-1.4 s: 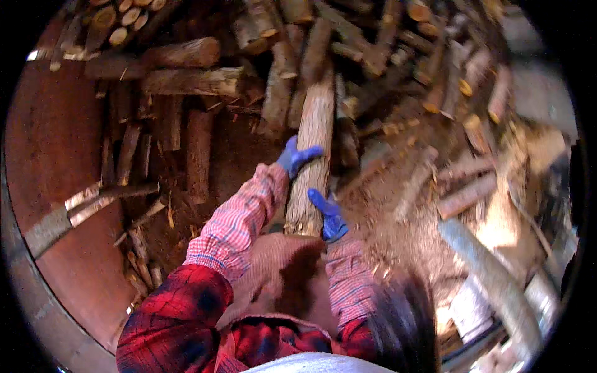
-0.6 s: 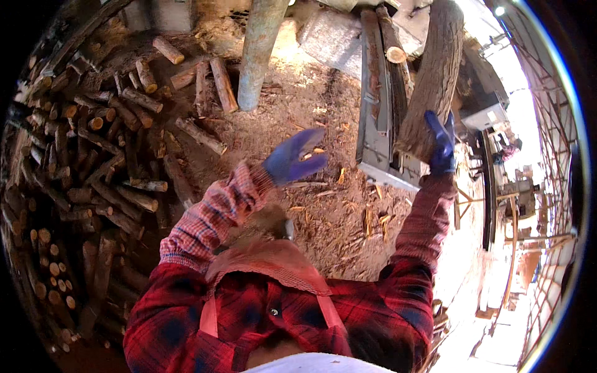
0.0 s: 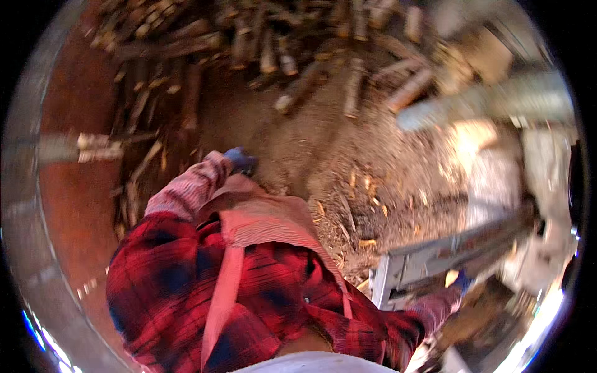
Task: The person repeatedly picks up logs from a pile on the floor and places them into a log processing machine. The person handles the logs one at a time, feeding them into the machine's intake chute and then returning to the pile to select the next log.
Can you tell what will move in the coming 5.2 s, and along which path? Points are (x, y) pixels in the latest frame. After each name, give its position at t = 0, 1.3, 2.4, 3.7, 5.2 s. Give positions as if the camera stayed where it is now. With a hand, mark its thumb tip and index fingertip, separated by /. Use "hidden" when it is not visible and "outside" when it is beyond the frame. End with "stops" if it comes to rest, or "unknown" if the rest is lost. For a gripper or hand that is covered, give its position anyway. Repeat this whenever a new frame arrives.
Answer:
thick rough-barked log: (478, 261) hidden (521, 253) hidden hidden
grey-brown furrowed log: (298, 89) (303, 69) (496, 286) hidden (521, 234)
tan log with pale cut end: (268, 51) (268, 51) (268, 51) (268, 51) (451, 160)
long brown log: (257, 36) (257, 36) (257, 36) (257, 36) (295, 78)
left hand: (255, 163)/(249, 163) (261, 114)/(261, 116) (433, 223)/(442, 206) (256, 60)/(249, 65) (282, 89)/(280, 104)
right hand: (472, 251)/(483, 255) (313, 95)/(312, 96) (459, 285)/(473, 303) (276, 68)/(286, 77) (371, 197)/(393, 205)

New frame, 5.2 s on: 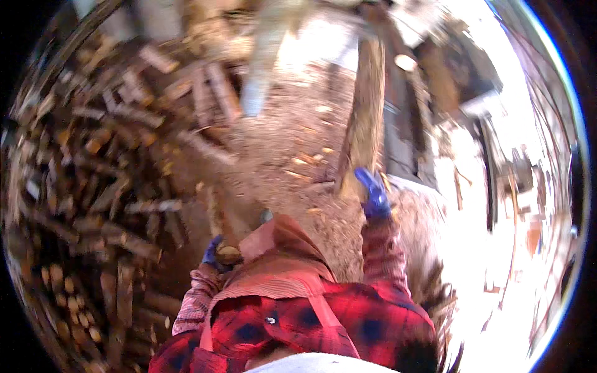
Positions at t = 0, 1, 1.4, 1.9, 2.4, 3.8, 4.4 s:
tan log with pale cut end: (364, 117) (445, 113) hidden hidden hidden hidden hidden
long brown log: (220, 224) (407, 175) (473, 181) (442, 143) (433, 146) hidden hidden
log with flaky whitish bark: (154, 206) (154, 206) (154, 206) (154, 206) (154, 206) (156, 211) (234, 188)
dark reddish-brown log: (139, 183) (139, 183) (139, 183) (139, 183) (139, 183) (157, 174) (402, 115)
left hand: (220, 236)/(234, 242) (401, 229)/(377, 210) (442, 225)/(434, 196) (423, 197)/(410, 179) (297, 230)/(278, 234) (175, 215)/(179, 215) (232, 217)/(235, 211)
right hand: (370, 198)/(374, 177) (398, 157)/(384, 148) (468, 168)/(459, 150) (417, 160)/(418, 145) (324, 204)/(316, 183) (179, 165)/(182, 170) (384, 164)/(391, 153)

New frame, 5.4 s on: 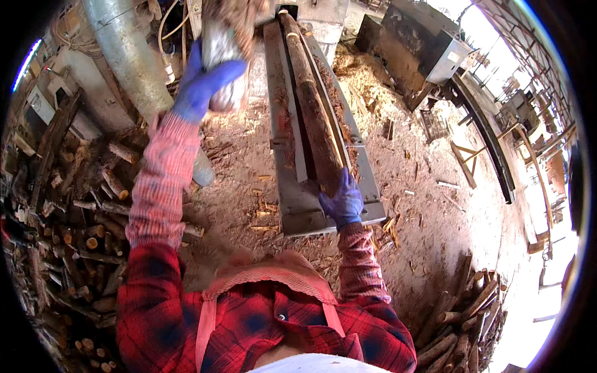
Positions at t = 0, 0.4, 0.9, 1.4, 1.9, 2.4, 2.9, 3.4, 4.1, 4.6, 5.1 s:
log with flaky whitish bark: (229, 51) (285, 133) (274, 214) (313, 247) (360, 178) (331, 131) (318, 138) (261, 143) hidden hidden hidden
dark reddish-brown log: (319, 131) (317, 132) (311, 107) (311, 107) hidden hidden hidden hidden hidden hidden hidden
slim knobbly pale log: (189, 228) (189, 228) (189, 228) (189, 228) (189, 228) (189, 228) (189, 228) (189, 228) (189, 228) (177, 229) (185, 204)
slim brown log: (158, 182) (158, 182) (158, 182) (158, 182) (158, 182) (158, 182) (158, 182) (158, 182) hidden hidden (137, 221)
left hand: (237, 72)/(224, 43) (273, 177)/(270, 160) (278, 258)/(276, 244) (327, 312)/(297, 283) (357, 247)/(335, 232) (337, 212)/(321, 190) (296, 263)/(280, 253) (243, 264)/(237, 257) (177, 218)/(169, 219) (153, 210)/(152, 212) (146, 246)/(155, 249)
right hand: (322, 194)/(348, 167) (314, 176)/(338, 150) (293, 213)/(276, 213) (322, 243)/(296, 247) (389, 182)/(383, 149) (385, 202)/(380, 185) (322, 187)/(335, 167) (223, 190)/(235, 167) (188, 241)/(187, 225) (180, 230)/(185, 225) (192, 202)/(189, 214)

